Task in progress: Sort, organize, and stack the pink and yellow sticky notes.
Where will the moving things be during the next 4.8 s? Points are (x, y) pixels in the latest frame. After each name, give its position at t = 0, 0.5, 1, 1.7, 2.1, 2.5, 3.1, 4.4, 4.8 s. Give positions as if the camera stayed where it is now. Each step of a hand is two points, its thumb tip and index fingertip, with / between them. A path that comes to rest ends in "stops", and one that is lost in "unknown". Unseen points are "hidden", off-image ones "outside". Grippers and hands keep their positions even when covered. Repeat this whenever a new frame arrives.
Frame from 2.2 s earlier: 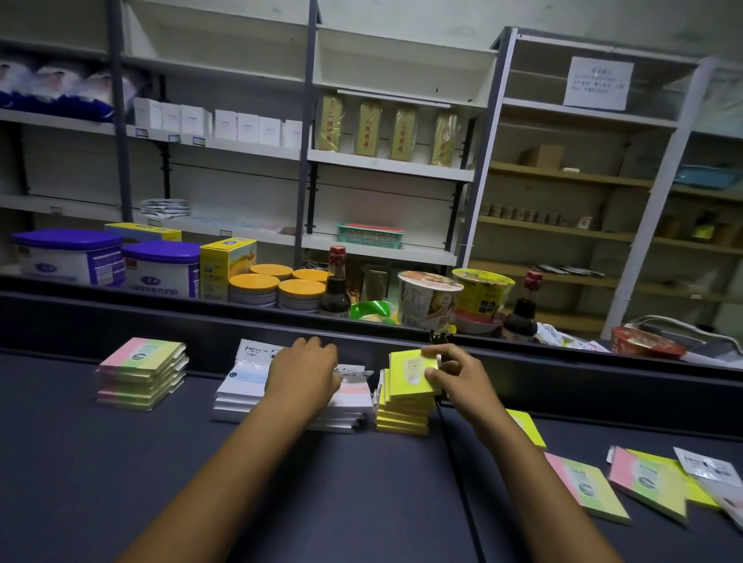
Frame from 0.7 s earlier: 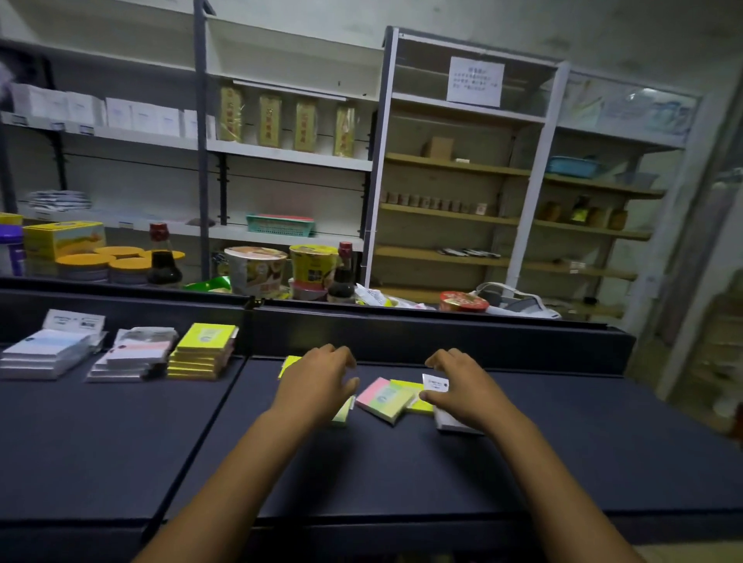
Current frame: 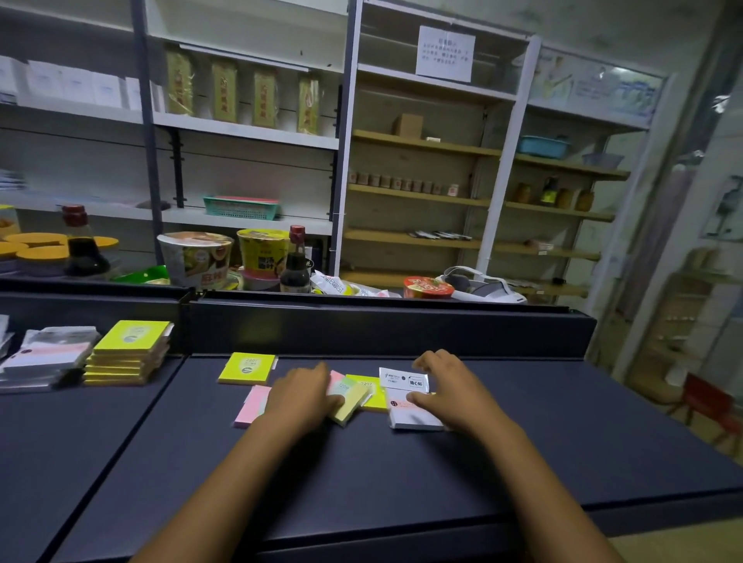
pink, green and yellow sticky note pad: (347, 395) (334, 382) (284, 326) (286, 322) (279, 324) (257, 352) (73, 475) outside outside
yellow sticky note pad: (371, 392) (371, 392) (371, 392) (359, 384) (335, 372) (364, 368) (320, 446) outside outside
left hand: (340, 391)/(324, 373) (332, 378)/(330, 352) (274, 335)/(265, 311) (275, 333)/(264, 308) (270, 335)/(256, 309) (251, 366)/(236, 348) (65, 527)/(32, 470) outside outside
right hand: (409, 391)/(413, 363) (393, 369)/(397, 343) (365, 371)/(367, 345) (352, 403)/(363, 364) (338, 382)/(338, 351) (380, 369)/(393, 332) (360, 453)/(349, 426) outside outside

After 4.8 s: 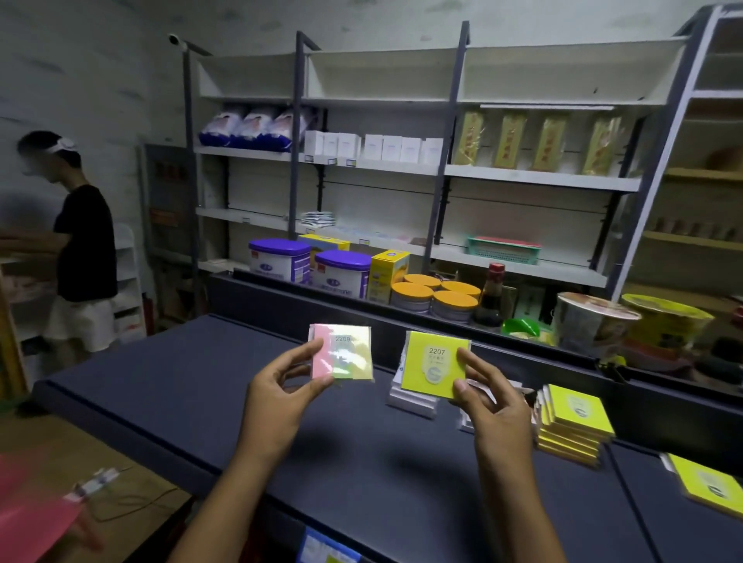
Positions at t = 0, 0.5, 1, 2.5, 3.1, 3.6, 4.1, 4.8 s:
pink, green and yellow sticky note pad: (342, 352) (341, 330) (340, 337) stops
yellow sticky note pad: (435, 364) (412, 325) (420, 328) (578, 403) stops
left hand: (333, 379)/(323, 341) (327, 339)/(328, 316) (327, 336)/(329, 321) (516, 393)/(511, 381) (634, 456)/(622, 438) outside outside outside
right hand: (456, 382)/(461, 352) (429, 339)/(432, 314) (437, 339)/(440, 314) (608, 412)/(599, 398) outside outside outside outside

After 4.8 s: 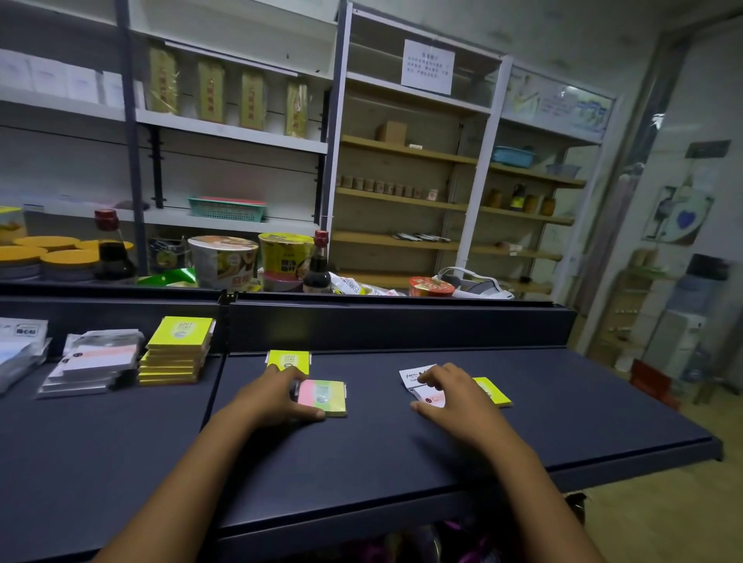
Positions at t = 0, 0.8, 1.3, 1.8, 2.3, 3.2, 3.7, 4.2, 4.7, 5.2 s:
pink, green and yellow sticky note pad: (322, 396) (376, 380) (394, 378) (381, 379) (379, 380) (183, 510) (20, 518) (7, 430) outside outside
white sticky note pack with pink label: (424, 390) (437, 394) (437, 394) (430, 393) (439, 382) (348, 426) (239, 419) (189, 354) (132, 315) (112, 330)
left hand: (323, 417)/(307, 376) (387, 416)/(359, 355) (409, 408)/(387, 355) (401, 407)/(373, 355) (402, 407)/(373, 358) outside/(114, 507) outside (8, 491)/outside outside outside
right hand: (412, 399)/(417, 376) (448, 389)/(447, 373) (460, 401)/(453, 374) (454, 413)/(437, 377) (452, 414)/(455, 368) (361, 489)/(377, 409) (250, 482)/(263, 396) (193, 404)/(204, 334) (125, 354)/(138, 298) (109, 345)/(103, 330)

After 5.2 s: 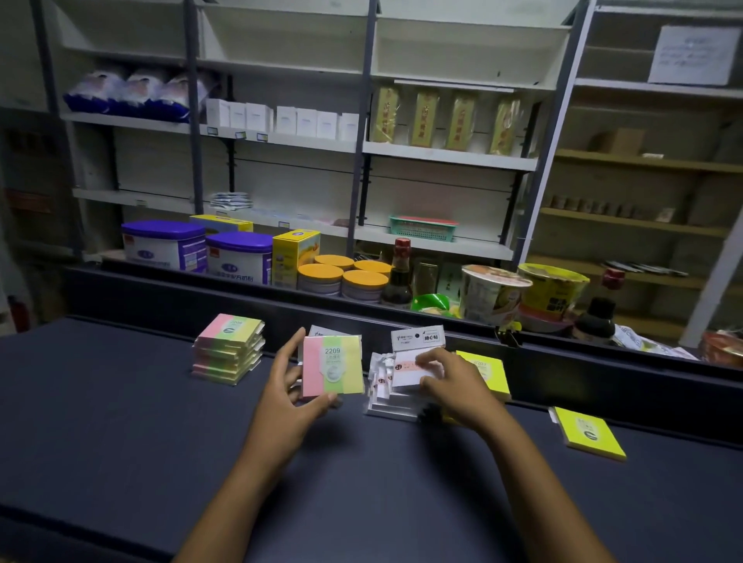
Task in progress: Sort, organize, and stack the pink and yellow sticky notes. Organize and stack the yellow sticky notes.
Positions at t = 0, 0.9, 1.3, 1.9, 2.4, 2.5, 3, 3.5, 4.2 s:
pink, green and yellow sticky note pad: (332, 364) (303, 336) (246, 324) (242, 324) (245, 326) (227, 320) stops
white sticky note pack with pink label: (417, 359) (406, 369) stops
left hand: (335, 400)/(308, 333) (297, 363)/(281, 302) (233, 346)/(216, 293) (219, 331)/(218, 295) (236, 321)/(240, 292) (276, 321)/(278, 298) (527, 423)/(515, 403) outside (649, 467)/(624, 436)
right hand: (426, 377)/(416, 359) (405, 369)/(414, 335) (323, 356)/(334, 325) (282, 341)/(294, 309) (325, 352)/(334, 322) (347, 359)/(356, 330) (593, 462)/(600, 418) outside outside

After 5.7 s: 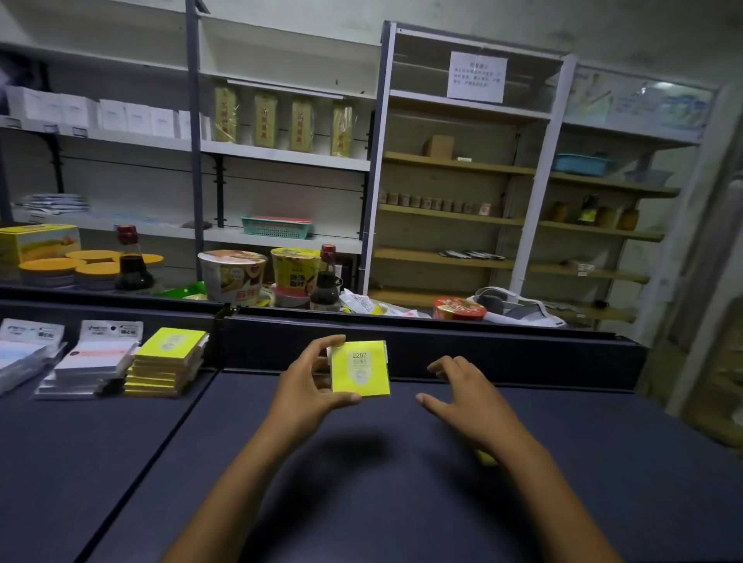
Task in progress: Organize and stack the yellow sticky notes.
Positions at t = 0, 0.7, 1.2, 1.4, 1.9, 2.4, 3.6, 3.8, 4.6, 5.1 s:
yellow sticky note pad: (360, 368) (417, 419) (415, 419) (414, 419) (389, 428) (115, 533) (76, 366) (96, 344) (88, 301) (79, 308)
yellow sticky note pad: (485, 457) (485, 457) (498, 442) (501, 443) (486, 428) (330, 505) (218, 358) (221, 339) (179, 297) (164, 328)
left hand: (360, 402)/(346, 341) (422, 450)/(408, 385) (422, 452)/(405, 387) (419, 452)/(404, 388) (397, 465)/(370, 401) outside/(70, 522) (65, 405)/(38, 347) (83, 377)/(62, 325) (76, 327)/(58, 282) (64, 332)/(42, 289)
right hand: (417, 391)/(427, 365) (511, 440)/(507, 405) (516, 475)/(501, 416) (515, 472)/(507, 429) (495, 467)/(504, 403) (332, 552)/(367, 447) (224, 392)/(243, 324) (227, 370)/(244, 308) (179, 320)/(203, 271) (158, 338)/(191, 309)

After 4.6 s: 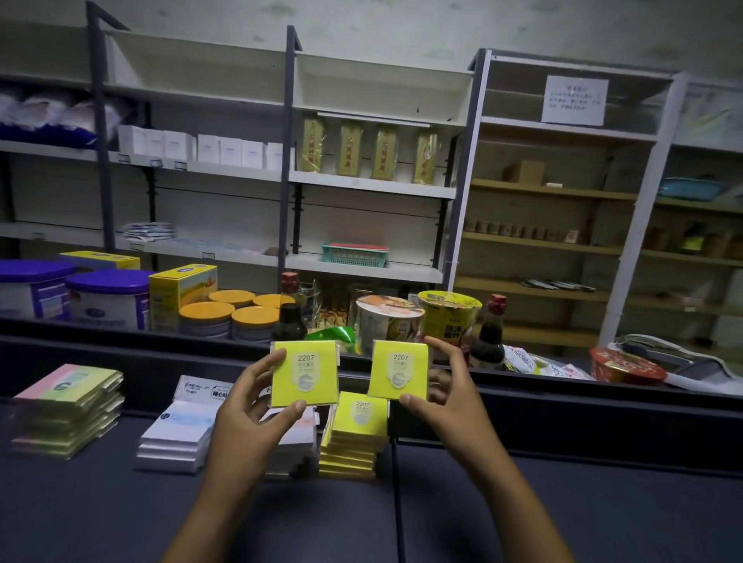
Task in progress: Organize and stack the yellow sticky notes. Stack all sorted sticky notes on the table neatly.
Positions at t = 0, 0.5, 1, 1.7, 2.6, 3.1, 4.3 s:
yellow sticky note pad: (304, 373) (293, 380) (309, 388) (359, 396) (360, 403) stops
yellow sticky note pad: (399, 370) (366, 400) (361, 408) hidden hidden hidden hidden
left hand: (305, 408)/(288, 355) (291, 413)/(271, 363) (307, 419)/(293, 369) (358, 410)/(350, 368) (351, 415)/(341, 381) (314, 484)/(305, 465) outside
right hand: (402, 398)/(423, 340) (368, 415)/(386, 375) (383, 409)/(400, 377) (421, 435)/(430, 396) (423, 439)/(440, 407) (399, 489)/(424, 439) outside

